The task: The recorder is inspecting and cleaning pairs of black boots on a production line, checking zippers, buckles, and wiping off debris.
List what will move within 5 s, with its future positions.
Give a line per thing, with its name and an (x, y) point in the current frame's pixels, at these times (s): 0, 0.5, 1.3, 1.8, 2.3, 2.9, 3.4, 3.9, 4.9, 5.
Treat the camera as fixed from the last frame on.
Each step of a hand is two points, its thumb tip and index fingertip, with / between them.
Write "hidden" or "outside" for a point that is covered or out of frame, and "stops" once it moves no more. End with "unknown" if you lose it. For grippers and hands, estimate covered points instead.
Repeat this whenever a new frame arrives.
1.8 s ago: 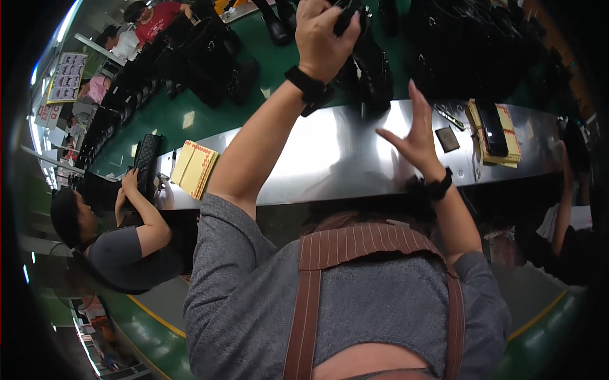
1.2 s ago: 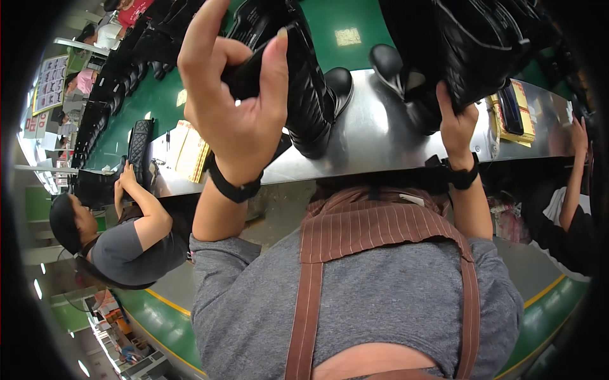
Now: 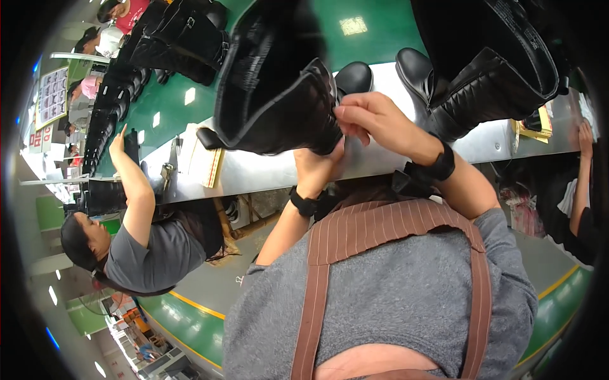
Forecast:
black quilted tall boot: (285, 90) (285, 81) (291, 89) (285, 77) (284, 75) (290, 81) (290, 81) (290, 81) (297, 104) (295, 104)
black quilted tall boot: (476, 71) (476, 71) (476, 71) (476, 71) (476, 71) (474, 69) (467, 56) (467, 59) (472, 86) (474, 85)
left hand: (341, 142)/(329, 129) (269, 81)/(231, 54) (256, 76)/(249, 31) (317, 144)/(180, 106) (349, 127)/(329, 113) (411, 128)/(408, 116) (438, 114)/(437, 128) (426, 138)/(428, 136) (353, 121)/(363, 101) (355, 122)/(363, 101)
right hand: (338, 116)/(345, 135) (334, 113)/(337, 124) (331, 117)/(336, 128) (332, 80)/(328, 107) (371, 105)/(365, 128) (438, 128)/(453, 102) (445, 129)/(445, 115) (441, 134)/(443, 107) (436, 115)/(413, 106) (432, 115)/(413, 105)

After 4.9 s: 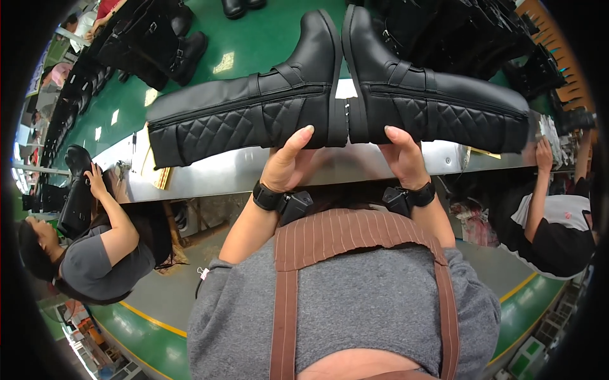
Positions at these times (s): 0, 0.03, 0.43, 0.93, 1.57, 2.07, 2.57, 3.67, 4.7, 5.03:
black quilted tall boot: (257, 109) (255, 108) (305, 165) (315, 63) (261, 57) (255, 38) (321, 59) (336, 12) (324, 25) outside
black quilted tall boot: (428, 104) (430, 103) (438, 159) (407, 61) (344, 45) (340, 24) (363, 74) (336, 89) (278, 39) outside
left hand: (308, 129)/(320, 111) (310, 130)/(320, 112) (280, 103)/(296, 87) (270, 105)/(302, 95) (241, 116)/(262, 100) (246, 117)/(259, 100) (267, 128)/(296, 113) (329, 134)/(311, 79) (201, 78)/(222, 66) (224, 85)/(236, 82)
right hand: (389, 129)/(368, 120) (386, 129)/(368, 119) (371, 144)/(366, 122) (388, 100)/(352, 96) (381, 92)/(358, 87) (374, 97)/(352, 93) (358, 143)/(383, 81) (397, 124)/(384, 64) outside outside

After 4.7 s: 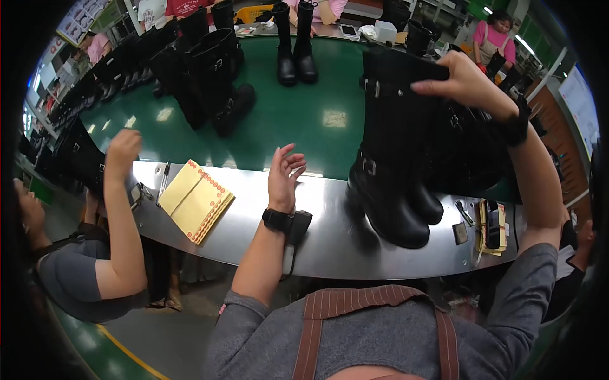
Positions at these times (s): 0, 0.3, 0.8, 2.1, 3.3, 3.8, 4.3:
black quilted tall boot: (423, 152) (375, 58) (366, 60) (352, 54) stops
black quilted tall boot: (388, 152) (353, 57) (346, 56) (336, 52) stops
pair of black buckled boots: (437, 140) (437, 140) (437, 140) (437, 140) (274, 84) (295, 84) (295, 84)
black buckled tall boot: hidden hidden hidden (490, 155) (490, 155) (490, 155) (450, 155)
left hand: (283, 148)/(301, 142) (292, 160)/(303, 160) (300, 166)/(306, 165) (398, 173)/(396, 154) (269, 96)/(254, 91) (313, 137)/(308, 128) (362, 177)/(362, 173)
right hand: (421, 100)/(434, 91) (368, 24)/(389, 25) (354, 40)/(363, 29) (428, 246)/(427, 247) (432, 240)/(430, 244) (462, 194)/(473, 185) (444, 183)/(449, 172)

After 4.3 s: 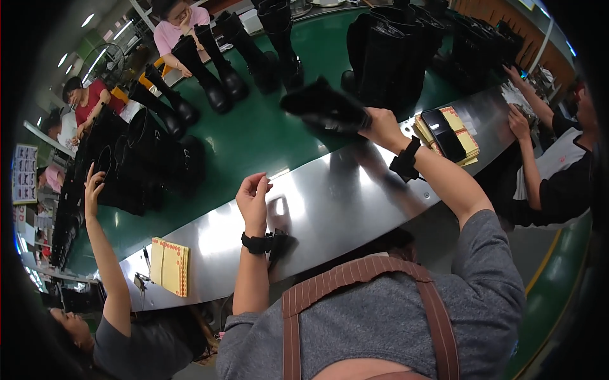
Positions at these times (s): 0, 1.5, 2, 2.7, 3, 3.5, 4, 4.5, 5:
black quilted zip boot: (249, 52) (243, 59) (241, 65) (219, 182) (218, 204) (219, 210) (232, 219) (245, 212) (227, 231)
black quilted zip boot: (282, 43) (275, 60) (273, 55) (330, 149) (354, 132) (388, 168) stops
left hand: (263, 179)/(264, 174) (260, 180)/(262, 178) (272, 172)/(263, 165) (254, 194)/(241, 182) (240, 222)/(225, 207) (258, 249)/(206, 233) (220, 201)/(186, 196) (198, 191)/(178, 196) (240, 321)/(238, 308)
right hand: (357, 129)/(356, 115) (222, 43)/(235, 18) (268, 35)/(279, 14) (332, 194)/(354, 130) (357, 159)/(358, 148) (398, 211)/(420, 196) (227, 182)/(234, 169) (296, 220)/(306, 215) (244, 169)/(238, 150)

